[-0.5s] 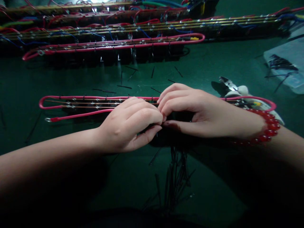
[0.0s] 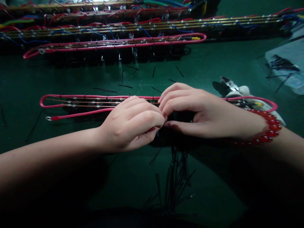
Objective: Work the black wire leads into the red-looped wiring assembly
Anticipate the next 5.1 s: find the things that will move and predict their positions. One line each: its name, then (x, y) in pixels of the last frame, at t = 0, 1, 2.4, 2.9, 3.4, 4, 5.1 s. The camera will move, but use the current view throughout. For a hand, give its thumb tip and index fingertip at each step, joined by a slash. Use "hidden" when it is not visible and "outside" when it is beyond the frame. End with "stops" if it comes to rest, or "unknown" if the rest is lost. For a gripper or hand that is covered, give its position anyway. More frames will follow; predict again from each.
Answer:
thin black cable tie: hidden (168, 109) (167, 103) (167, 101) (160, 98) (158, 101) (158, 103)
left hand: (156, 125)/(160, 129) (144, 114)/(153, 103) (146, 111)/(153, 103) (148, 113)/(152, 97) (151, 110)/(153, 97) (149, 110)/(152, 97) (147, 112)/(155, 97)
right hand: (167, 126)/(164, 125) (168, 116)/(168, 116) (169, 108)/(161, 100) (167, 106)/(161, 98) (159, 101)/(165, 97) (162, 100)/(170, 95) (162, 105)/(162, 104)

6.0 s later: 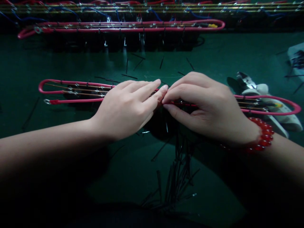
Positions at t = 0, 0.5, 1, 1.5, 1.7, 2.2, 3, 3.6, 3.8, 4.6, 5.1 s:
red-looped wiring assembly: (166, 100) (167, 97) (169, 97) (167, 97) (159, 97) (162, 95) (180, 100) (183, 100) stops
thin black cable tie: (161, 103) (165, 96) (177, 88) (195, 73) (176, 72) (171, 76) (172, 77) hidden hidden (166, 83) (165, 82)
left hand: (155, 103)/(165, 98) (157, 98)/(154, 99) (158, 98)/(156, 101) (152, 103)/(158, 92) (144, 104)/(156, 90) (142, 100)/(157, 86) (157, 106)/(160, 91) (149, 105)/(162, 91) (148, 105)/(162, 90) (151, 108)/(151, 112) (156, 110)/(149, 115)
right hand: (168, 104)/(162, 106) (171, 99)/(169, 99) (181, 86)/(183, 81) (197, 50)/(201, 41) (182, 55)/(182, 46) (174, 60)/(174, 58) (177, 63)/(175, 60) (163, 83)/(159, 86) (163, 82)/(158, 85) (163, 81)/(171, 76) (160, 83)/(170, 77)

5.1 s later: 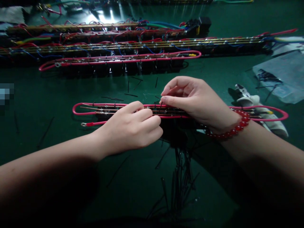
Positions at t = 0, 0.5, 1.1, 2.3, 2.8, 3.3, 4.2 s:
left hand: (156, 123)/(150, 127) (155, 123)/(151, 126) (154, 124)/(153, 126) (156, 120)/(155, 122) stops
right hand: (157, 102)/(164, 97) (159, 102)/(161, 99) (159, 103)/(162, 101) (159, 106)/(159, 103) stops

